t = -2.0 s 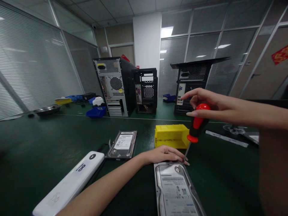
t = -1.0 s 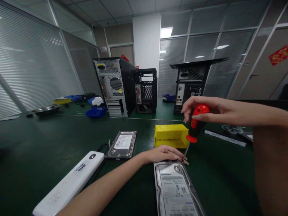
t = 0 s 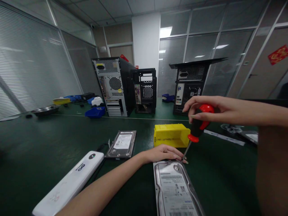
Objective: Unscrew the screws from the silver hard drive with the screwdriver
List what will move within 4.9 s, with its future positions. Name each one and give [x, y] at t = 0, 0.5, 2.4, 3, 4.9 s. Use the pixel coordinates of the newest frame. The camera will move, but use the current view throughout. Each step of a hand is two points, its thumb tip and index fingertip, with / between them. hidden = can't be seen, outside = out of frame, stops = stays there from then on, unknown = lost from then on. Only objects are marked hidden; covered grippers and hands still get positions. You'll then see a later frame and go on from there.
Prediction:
right hand: [195, 118]/[183, 113] [198, 118]/[185, 109] [190, 119]/[185, 119] [192, 112]/[185, 110] [191, 115]/[179, 106]

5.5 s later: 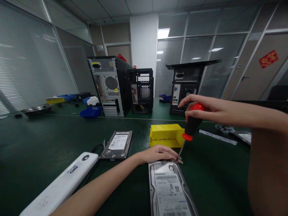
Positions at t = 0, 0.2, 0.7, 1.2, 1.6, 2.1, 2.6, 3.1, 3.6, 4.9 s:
right hand: [189, 115]/[178, 106] [191, 119]/[176, 106] [182, 119]/[173, 113] [183, 117]/[171, 111] [183, 116]/[170, 108] [182, 116]/[174, 115] [191, 122]/[175, 111] [187, 114]/[179, 109] [186, 116]/[177, 111] [190, 119]/[174, 105]

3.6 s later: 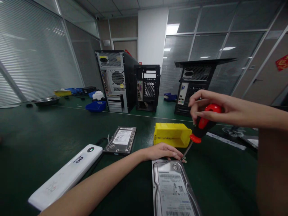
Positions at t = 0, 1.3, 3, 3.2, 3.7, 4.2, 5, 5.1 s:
left hand: [179, 157]/[185, 158] [179, 155]/[186, 158] [177, 150]/[184, 154] stops
right hand: [197, 115]/[187, 110] [203, 118]/[185, 103] [200, 116]/[185, 100] [195, 116]/[180, 105] [192, 114]/[179, 104] [194, 111]/[181, 103] [196, 108]/[188, 105] [197, 109]/[189, 105]

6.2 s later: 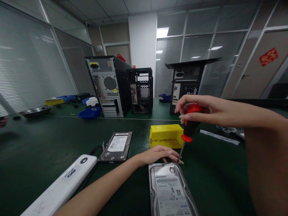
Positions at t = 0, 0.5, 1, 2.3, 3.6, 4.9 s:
red and black screwdriver: [189, 130] [187, 128] [189, 133] [190, 127] [189, 133] [183, 130]
left hand: [174, 152]/[181, 157] [175, 153]/[182, 158] [176, 155]/[181, 164] [173, 152]/[181, 159] [175, 153]/[181, 161] [176, 154]/[180, 165]
right hand: [184, 118]/[175, 114] [179, 116]/[172, 110] [186, 123]/[170, 109] [182, 114]/[178, 103] [185, 116]/[174, 103] [179, 113]/[176, 120]

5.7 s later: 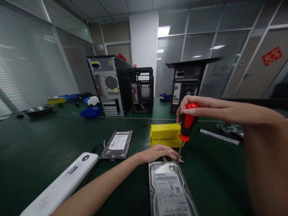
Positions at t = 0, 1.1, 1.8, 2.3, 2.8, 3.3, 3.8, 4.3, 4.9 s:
right hand: [186, 112]/[180, 116] [184, 102]/[185, 101] [201, 96]/[187, 103] [202, 99]/[188, 106] [191, 102]/[185, 110] [189, 102]/[186, 110] [188, 102]/[184, 105] [191, 101]/[184, 104] [190, 102]/[184, 110]

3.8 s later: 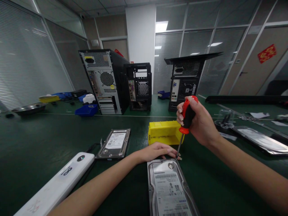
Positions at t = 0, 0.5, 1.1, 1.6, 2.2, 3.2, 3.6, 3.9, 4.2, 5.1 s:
left hand: [174, 151]/[181, 156] [175, 150]/[180, 156] [176, 151]/[179, 160] [176, 151]/[180, 156] [176, 151]/[180, 159] [175, 150]/[180, 153] [175, 151]/[180, 156] [175, 151]/[180, 157] [176, 151]/[179, 158] [168, 146]/[172, 152]
right hand: [188, 98]/[184, 102] [191, 97]/[183, 101] [191, 98]/[184, 106] [189, 99]/[184, 105] [188, 100]/[181, 102] [190, 100]/[183, 101] [184, 105]/[185, 104] [195, 95]/[182, 100] [186, 103]/[186, 103] [190, 100]/[185, 102]

